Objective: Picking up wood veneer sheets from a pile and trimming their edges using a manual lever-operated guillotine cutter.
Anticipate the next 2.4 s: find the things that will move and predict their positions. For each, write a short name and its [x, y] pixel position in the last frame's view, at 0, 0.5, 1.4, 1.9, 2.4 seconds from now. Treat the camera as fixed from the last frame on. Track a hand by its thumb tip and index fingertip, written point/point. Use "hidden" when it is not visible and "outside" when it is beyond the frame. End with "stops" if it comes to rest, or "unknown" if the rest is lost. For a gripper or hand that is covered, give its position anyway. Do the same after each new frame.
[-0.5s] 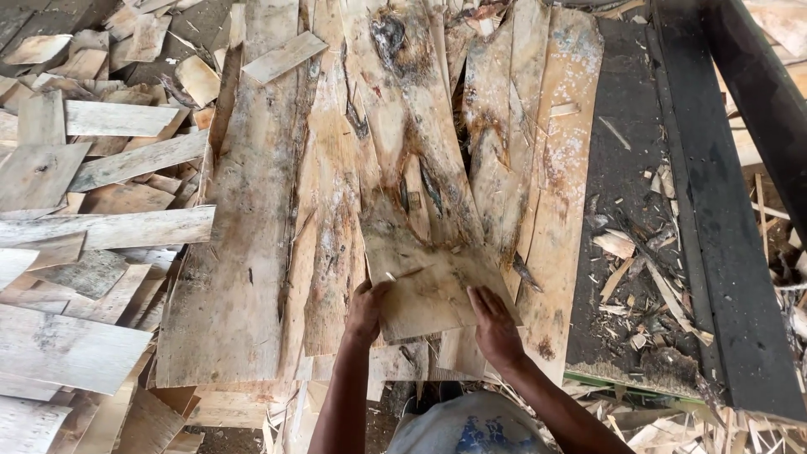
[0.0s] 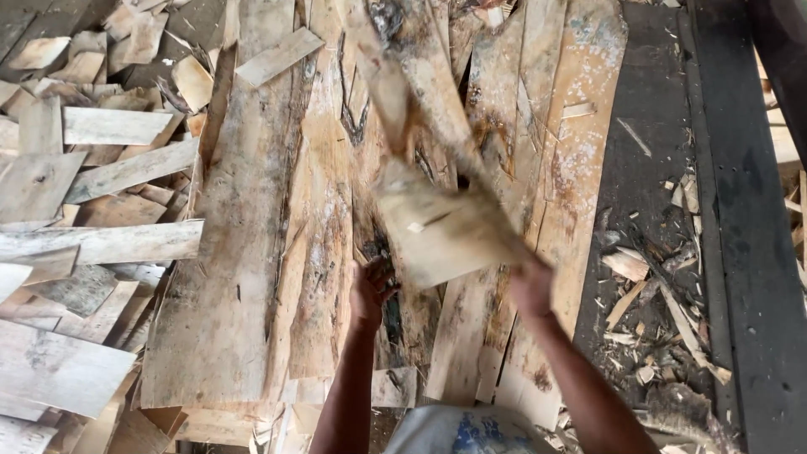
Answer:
wide veneer sheet with knot holes: [422, 145] [698, 91] [620, 218] [583, 226] [585, 215]
left hand: [358, 264]/[381, 258] [373, 264]/[372, 263] [436, 281]/[438, 267] [488, 297]/[484, 284] [468, 325]/[469, 311]
right hand: [518, 254]/[508, 235] outside [602, 364]/[612, 360] [469, 390]/[457, 395] [505, 189]/[517, 177]

